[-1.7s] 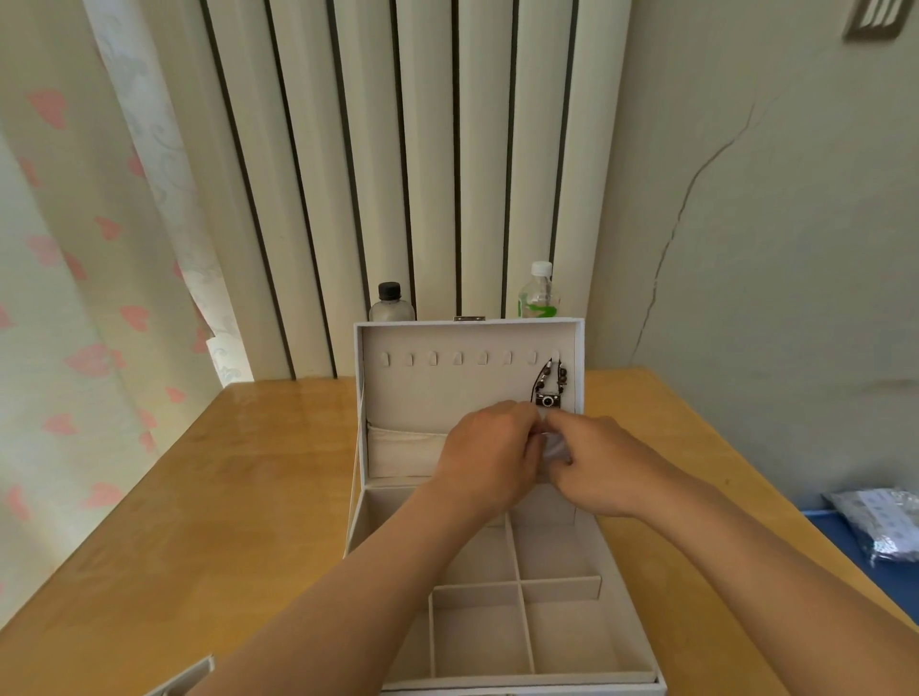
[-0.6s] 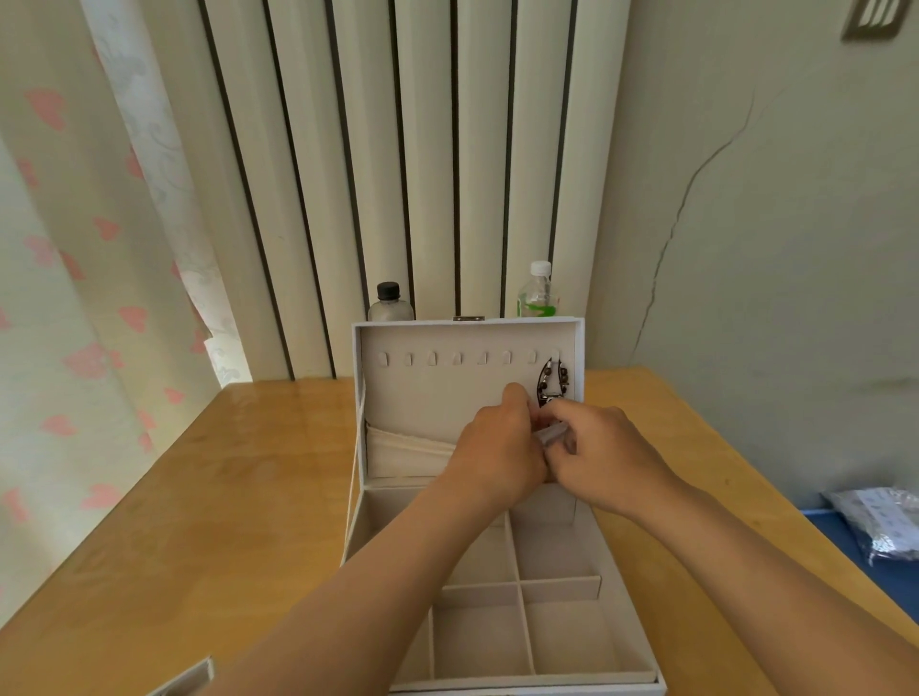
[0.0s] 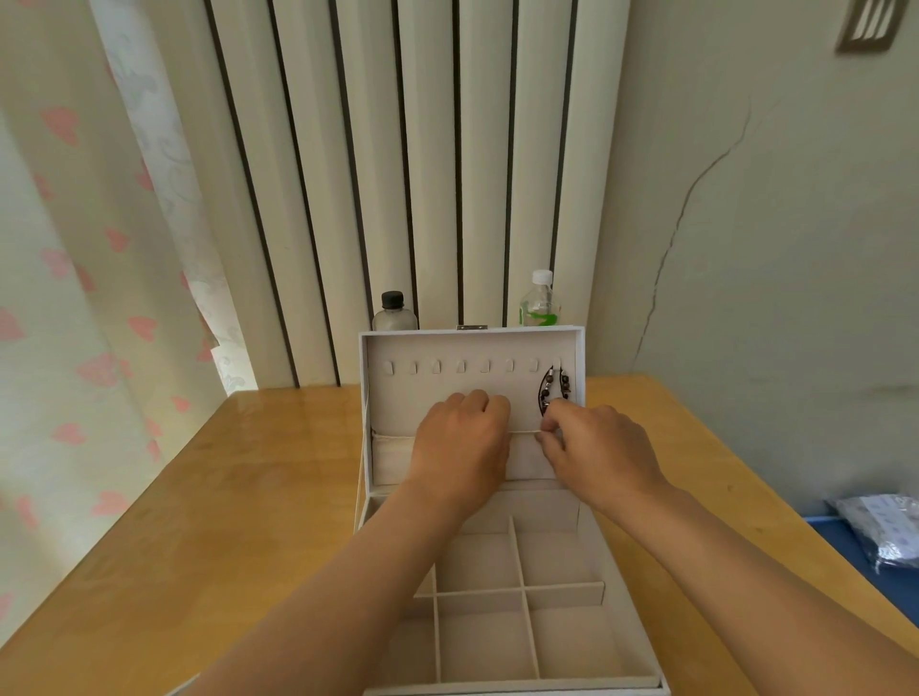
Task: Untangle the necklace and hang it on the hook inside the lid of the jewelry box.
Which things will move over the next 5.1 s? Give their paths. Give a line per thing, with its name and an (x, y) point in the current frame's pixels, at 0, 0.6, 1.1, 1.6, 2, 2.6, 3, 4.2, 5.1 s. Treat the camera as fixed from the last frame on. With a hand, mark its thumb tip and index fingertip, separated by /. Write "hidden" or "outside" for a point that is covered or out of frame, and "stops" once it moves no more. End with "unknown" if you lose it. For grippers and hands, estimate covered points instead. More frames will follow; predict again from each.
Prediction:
black cord necklace with silver butterfly pendant: hidden hidden outside outside outside outside outside (458, 674) (440, 676)
left hand: (484, 458)/(484, 441) (476, 496)/(471, 489) (459, 566)/(446, 573) (468, 667)/(476, 659) outside outside outside (420, 552)/(466, 591) (402, 536)/(449, 570)
right hand: (539, 424)/(545, 425) (521, 491)/(521, 498) (505, 566)/(512, 584) (547, 625)/(521, 607) outside outside (541, 575)/(552, 595) outside outside/(448, 658)

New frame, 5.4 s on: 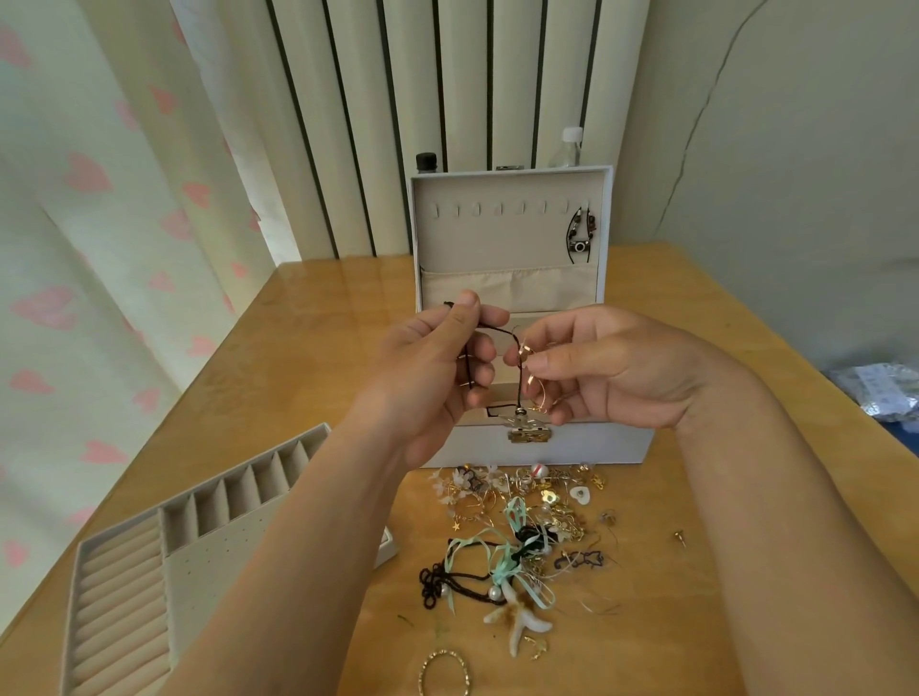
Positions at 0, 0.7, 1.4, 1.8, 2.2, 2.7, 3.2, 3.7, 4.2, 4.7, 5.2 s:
black cord necklace with silver butterfly pendant: (501, 390) (504, 393) (505, 382) (499, 361) (498, 362) (495, 351) (500, 349) (495, 344) (497, 351) (490, 351) (520, 377)
thin gold wire bracelet: (533, 377) (531, 374) (550, 338) (558, 306) (561, 304) (574, 300) (586, 291) (579, 345) (578, 353) (602, 360) (612, 516)
left hand: (474, 299)/(509, 323) (481, 308)/(509, 328) (464, 293)/(489, 325) (454, 289)/(482, 323) (446, 280)/(466, 322) (537, 364)/(531, 349) (522, 335)/(515, 331) (510, 350)/(515, 329) (523, 360)/(519, 343) (514, 359)/(511, 339) (532, 373)/(542, 361)
right hand: (526, 375)/(508, 367) (522, 392)/(524, 384) (535, 354)/(534, 343) (538, 315)/(535, 312) (540, 314)/(528, 298) (551, 316)/(548, 300) (558, 297)/(545, 284) (548, 355)/(537, 335) (531, 330)/(527, 336) (559, 338)/(555, 345) (558, 509)/(551, 504)

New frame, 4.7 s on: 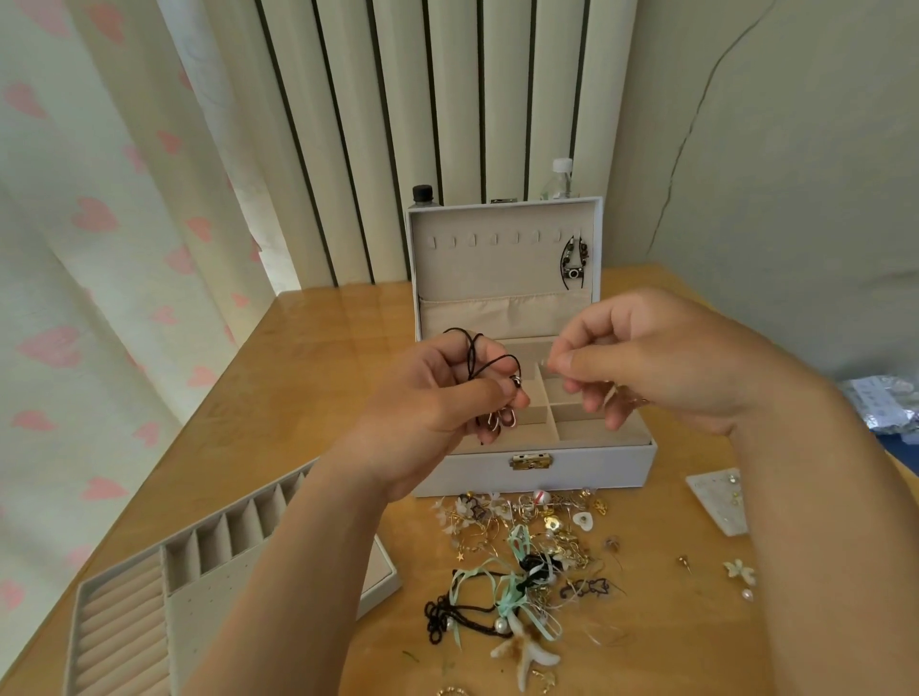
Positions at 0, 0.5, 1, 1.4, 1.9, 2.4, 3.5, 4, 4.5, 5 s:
black cord necklace with silver butterfly pendant: (491, 385) (521, 410) (512, 405) (500, 389) (501, 371) (511, 390) (508, 370) (512, 385) stops
thin gold wire bracelet: (600, 393) (615, 544) (618, 570) stops
left hand: (515, 393)/(511, 373) (533, 405)/(542, 393) (505, 371)/(527, 386) (503, 386)/(505, 372) (484, 370)/(484, 351) (517, 388)/(525, 374) (478, 365)/(485, 355) (471, 365)/(480, 349) (482, 383)/(496, 354) (492, 386)/(493, 337)
right hand: (557, 370)/(554, 377) (563, 541)/(555, 535) (521, 386)/(522, 379) (519, 361)/(521, 364) (531, 375)/(530, 366) (526, 384)/(525, 363) (546, 364)/(527, 342) (550, 397)/(536, 391) (556, 413)/(538, 406) (560, 399)/(547, 390)

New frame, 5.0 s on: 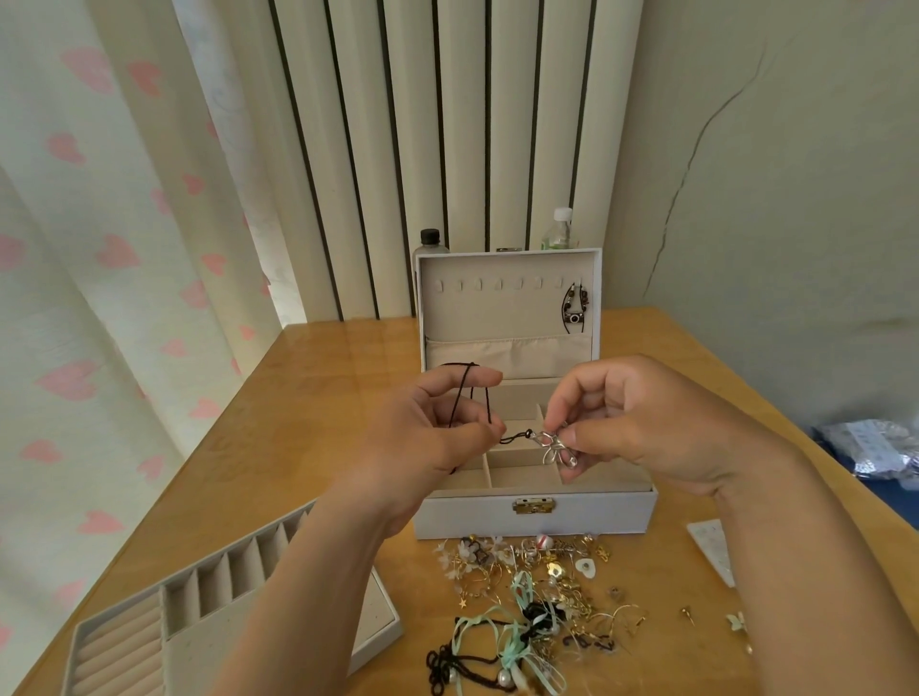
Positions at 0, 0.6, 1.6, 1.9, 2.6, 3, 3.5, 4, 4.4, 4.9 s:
black cord necklace with silver butterfly pendant: (517, 435) (510, 432) (486, 415) (484, 419) (499, 434) (484, 384) (517, 383) (556, 423) (535, 399) (518, 388)
left hand: (498, 430)/(499, 382) (514, 414)/(503, 370) (474, 385)/(471, 351) (474, 385)/(470, 353) (493, 404)/(494, 376) (377, 387)/(384, 376) (355, 385)/(339, 370) (528, 412)/(544, 378) (485, 400)/(487, 391) (530, 398)/(530, 393)
right hand: (564, 444)/(552, 435) (513, 431)/(501, 443) (503, 428)/(505, 439) (488, 437)/(504, 445) (507, 470)/(497, 475) (530, 398)/(522, 416) (589, 382)/(567, 394) (534, 405)/(517, 428) (546, 412)/(516, 397) (517, 371)/(499, 371)

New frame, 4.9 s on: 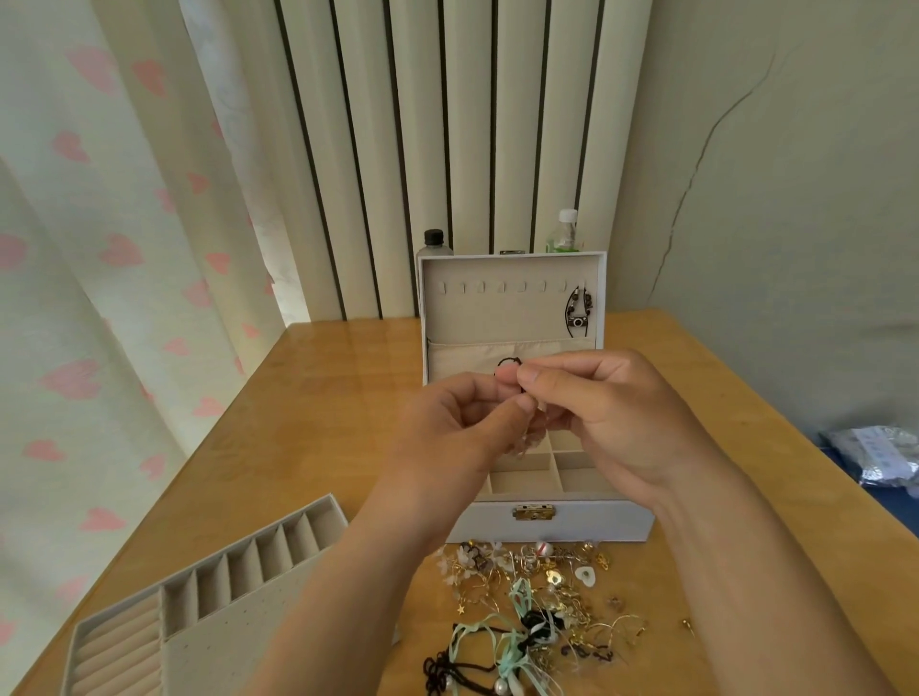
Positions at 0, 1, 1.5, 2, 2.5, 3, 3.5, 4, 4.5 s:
black cord necklace with silver butterfly pendant: (517, 395) (507, 406) (518, 410) (577, 479) (717, 672) (594, 433) (543, 331) (548, 352) (540, 354)
left hand: (530, 405)/(530, 400) (509, 386)/(514, 411) (505, 390)/(508, 373) (542, 401)/(550, 362) (688, 498)/(722, 457) (602, 305)/(595, 324) (549, 254)/(545, 271) (539, 304)/(536, 314) (530, 279)/(523, 302)
right hand: (516, 377)/(498, 378) (513, 386)/(515, 378) (526, 388)/(536, 366) (604, 370)/(620, 339) (805, 542)/(904, 484) (661, 337)/(641, 319) (573, 265)/(572, 276) (567, 305)/(576, 321) (565, 290)/(572, 302)

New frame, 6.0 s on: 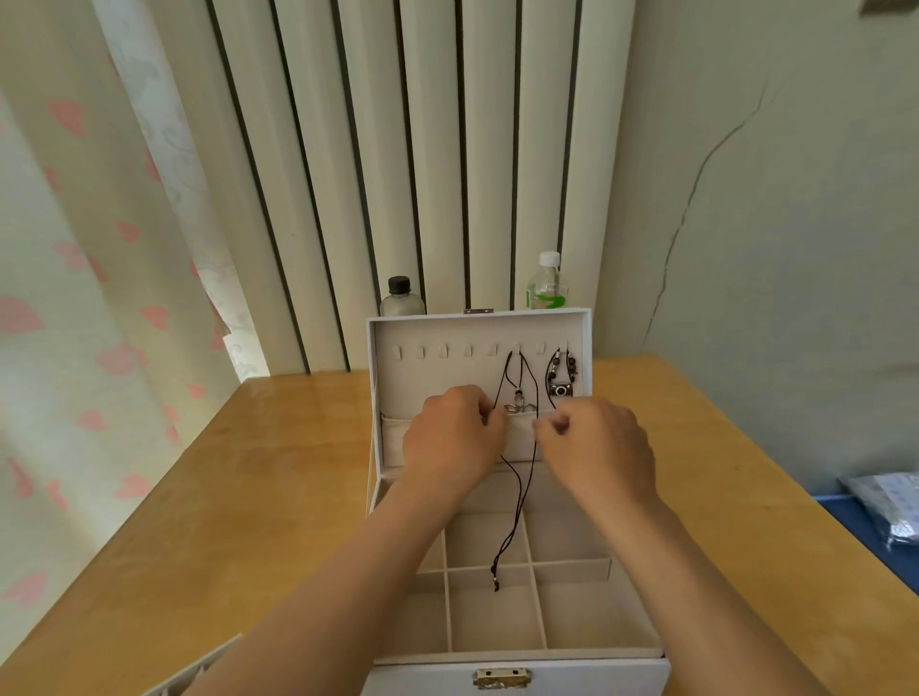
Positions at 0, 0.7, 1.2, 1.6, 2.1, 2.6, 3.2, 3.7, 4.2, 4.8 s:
black cord necklace with silver butterfly pendant: (520, 423) (522, 421) (521, 417) (516, 415) (516, 414) (518, 422) (518, 422) (509, 419) (505, 404) (504, 392)
left hand: (498, 401)/(493, 417) (488, 420)/(479, 439) (484, 427)/(478, 443) (486, 429)/(478, 443) (489, 434)/(481, 450) (518, 447)/(512, 465) (521, 439)/(522, 450) (509, 446)/(503, 454) (483, 399)/(488, 402) (491, 427)/(496, 437)
right hand: (551, 417)/(561, 440) (556, 424)/(562, 441) (559, 445)/(563, 450) (551, 446)/(557, 450) (547, 450)/(549, 452) (529, 469)/(538, 480) (509, 471)/(512, 484) (533, 420)/(523, 425) (495, 474)/(499, 486) (502, 411)/(499, 401)

